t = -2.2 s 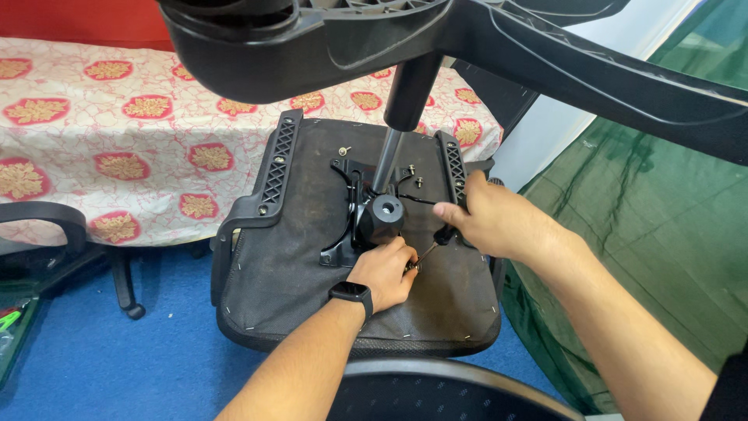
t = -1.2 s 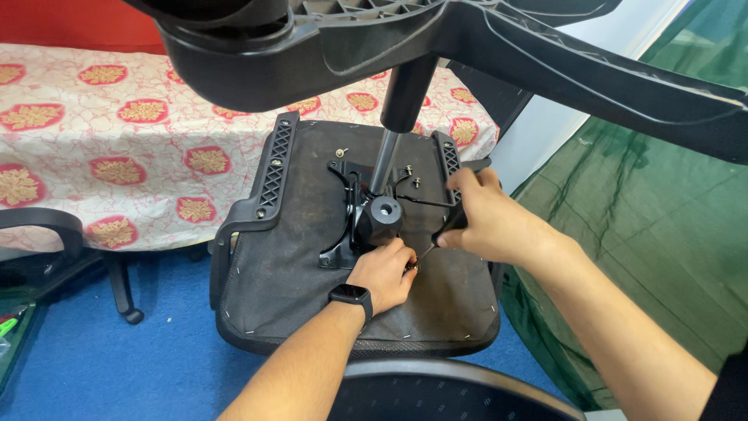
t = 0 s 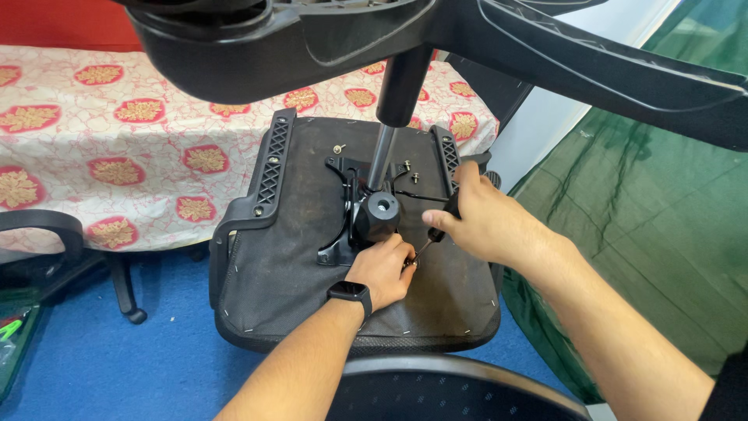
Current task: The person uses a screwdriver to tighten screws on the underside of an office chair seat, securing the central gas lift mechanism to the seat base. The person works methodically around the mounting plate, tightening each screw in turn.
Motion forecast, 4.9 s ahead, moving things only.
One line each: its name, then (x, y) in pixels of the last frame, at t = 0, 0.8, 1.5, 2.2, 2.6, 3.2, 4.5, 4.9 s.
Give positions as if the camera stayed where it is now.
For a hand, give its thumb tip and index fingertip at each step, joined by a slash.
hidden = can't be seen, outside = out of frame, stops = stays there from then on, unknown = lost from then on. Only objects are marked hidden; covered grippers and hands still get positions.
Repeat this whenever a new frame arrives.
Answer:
right hand: (430, 213)/(462, 181) (438, 215)/(454, 186) (445, 208)/(457, 196) (435, 222)/(439, 181) (434, 221)/(423, 199) (452, 201)/(478, 193) (445, 215)/(460, 173) (453, 228)/(451, 191)

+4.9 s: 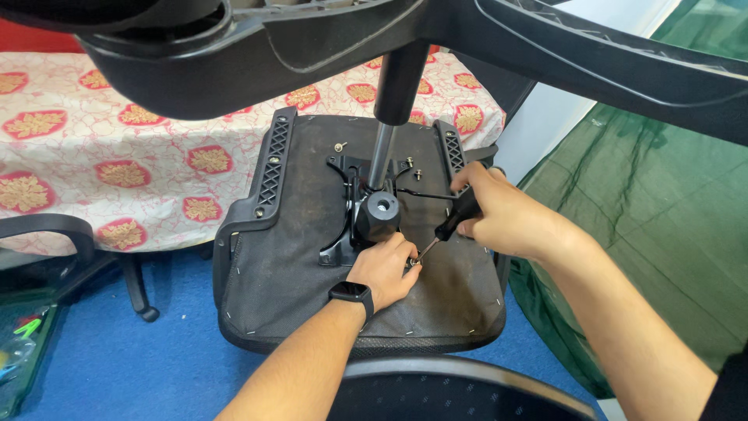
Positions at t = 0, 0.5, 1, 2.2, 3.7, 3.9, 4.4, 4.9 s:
right hand: (456, 226)/(453, 188) (459, 224)/(487, 201) (462, 205)/(484, 205) (459, 210)/(486, 204) (452, 227)/(443, 206) (455, 208)/(484, 188) (454, 215)/(475, 202) (443, 222)/(456, 209)

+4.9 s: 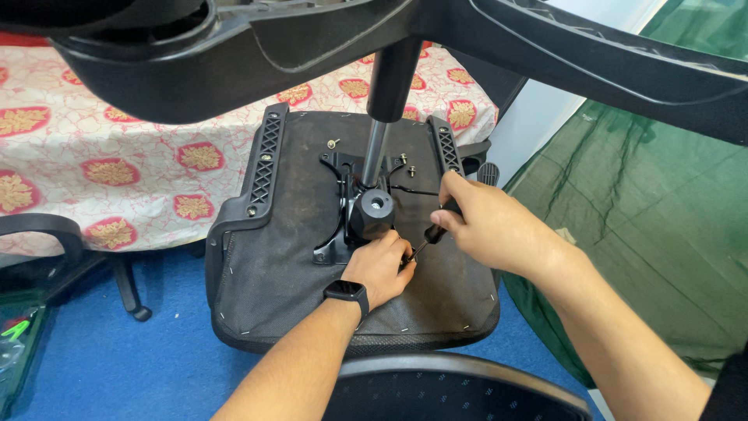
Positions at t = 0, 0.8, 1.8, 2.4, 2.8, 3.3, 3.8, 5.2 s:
right hand: (438, 219)/(451, 206) (432, 204)/(458, 196) (442, 226)/(430, 198) (436, 208)/(452, 186) (439, 225)/(430, 197) (447, 229)/(429, 197) (439, 225)/(434, 183) (438, 211)/(455, 197)

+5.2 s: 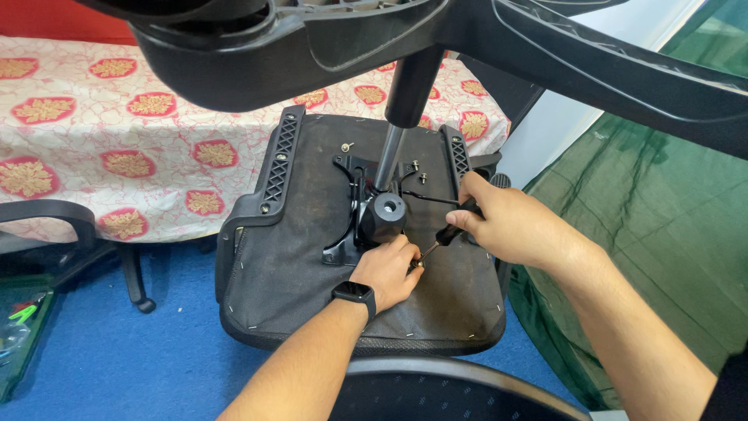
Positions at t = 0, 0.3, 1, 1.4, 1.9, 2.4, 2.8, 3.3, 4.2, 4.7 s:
right hand: (453, 217)/(469, 204) (444, 228)/(450, 183) (453, 221)/(470, 207) (452, 218)/(463, 206) (451, 218)/(455, 205) (442, 233)/(432, 211) (444, 236)/(425, 208) (446, 214)/(473, 175) (458, 210)/(475, 206) (453, 210)/(468, 210)

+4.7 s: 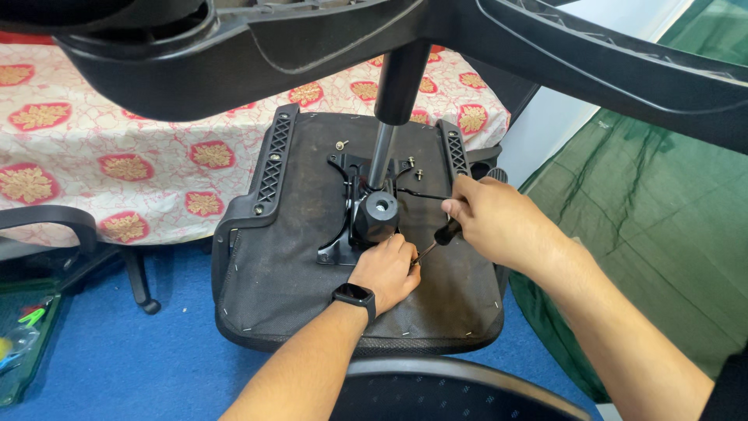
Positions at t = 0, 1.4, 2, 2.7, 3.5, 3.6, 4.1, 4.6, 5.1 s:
right hand: (448, 207)/(463, 207) (452, 218)/(467, 203) (456, 213)/(471, 198) (460, 210)/(483, 202) (442, 232)/(437, 208) (443, 222)/(455, 191) (447, 230)/(454, 186) (453, 231)/(442, 203) (454, 222)/(460, 205)

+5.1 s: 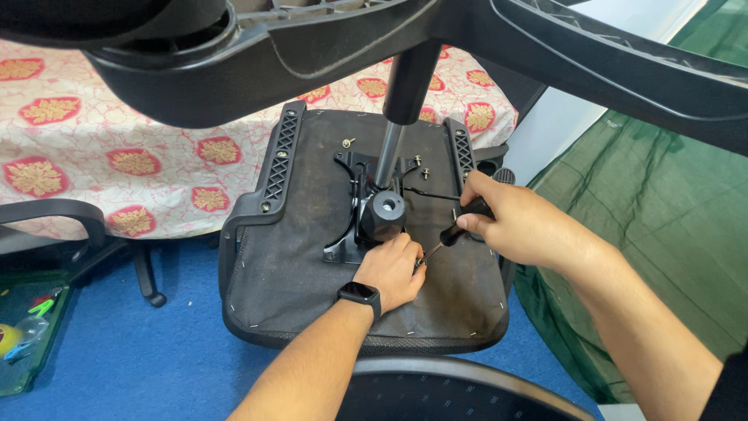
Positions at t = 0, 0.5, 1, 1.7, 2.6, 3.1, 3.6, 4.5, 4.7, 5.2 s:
right hand: (461, 221)/(469, 204) (457, 217)/(469, 201) (442, 209)/(471, 203) (461, 220)/(468, 202) (460, 222)/(458, 202) (475, 230)/(454, 212) (472, 223)/(470, 184) (460, 232)/(455, 187) (458, 216)/(477, 207) (468, 212)/(488, 205)

